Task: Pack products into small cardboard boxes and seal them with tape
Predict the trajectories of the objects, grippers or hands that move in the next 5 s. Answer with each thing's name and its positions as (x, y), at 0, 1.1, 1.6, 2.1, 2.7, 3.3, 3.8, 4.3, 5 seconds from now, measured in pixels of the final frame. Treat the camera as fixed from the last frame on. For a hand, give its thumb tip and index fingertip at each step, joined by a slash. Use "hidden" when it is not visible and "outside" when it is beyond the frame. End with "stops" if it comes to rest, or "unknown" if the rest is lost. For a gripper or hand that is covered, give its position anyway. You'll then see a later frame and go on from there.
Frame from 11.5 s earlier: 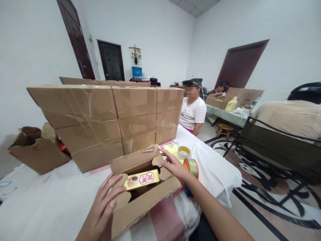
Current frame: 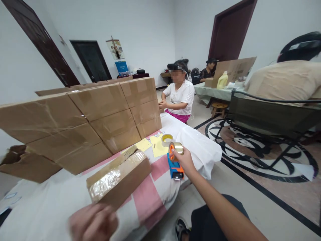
blue and orange tape dispenser: (175, 161) (170, 157) hidden hidden (172, 165) (164, 172) (175, 160) (175, 159) (174, 157)
strip of clear tape: hidden hidden hidden hidden hidden hidden (172, 204) (152, 211) (137, 202)
left hand: (116, 197)/(102, 201) (172, 166)/(174, 170) (173, 171)/(171, 174) (176, 182)/(172, 182) (179, 193)/(177, 191) (166, 199)/(167, 209) (165, 207)/(164, 191) (154, 204)/(153, 204) (140, 201)/(139, 201)
right hand: (172, 148)/(173, 148) (168, 149)/(168, 154) unknown

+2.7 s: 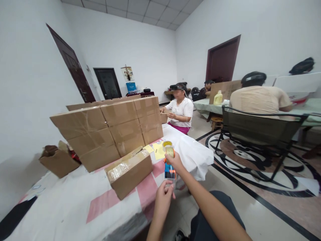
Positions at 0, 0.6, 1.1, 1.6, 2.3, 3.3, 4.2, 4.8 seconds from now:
small cardboard box: (129, 173) (129, 173) (129, 173) (129, 173) (129, 173) (125, 169) stops
blue and orange tape dispenser: (170, 164) (163, 168) (172, 159) (173, 158) stops
strip of clear tape: hidden hidden (169, 193) (152, 193) (141, 186) (120, 161) stops
left hand: (174, 182)/(173, 185) (163, 187)/(165, 197) (163, 194)/(162, 184) (154, 187)/(153, 190) (144, 186)/(143, 187) (119, 181)/(121, 167) (116, 179)/(120, 163) (118, 178)/(125, 168)
right hand: (165, 154)/(167, 154) (161, 154)/(161, 156) (172, 144)/(170, 149) unknown

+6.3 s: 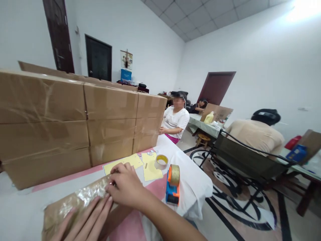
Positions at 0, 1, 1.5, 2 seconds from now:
right hand: (105, 187)/(109, 187) (106, 186)/(109, 186) (106, 186)/(110, 187) (103, 189)/(112, 174)

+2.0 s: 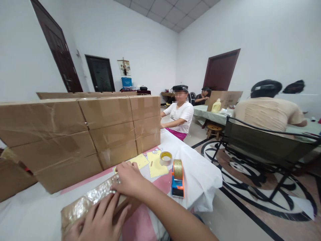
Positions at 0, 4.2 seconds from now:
small cardboard box: (98, 204) (105, 207)
right hand: (108, 188)/(115, 174) (130, 173)/(130, 175)

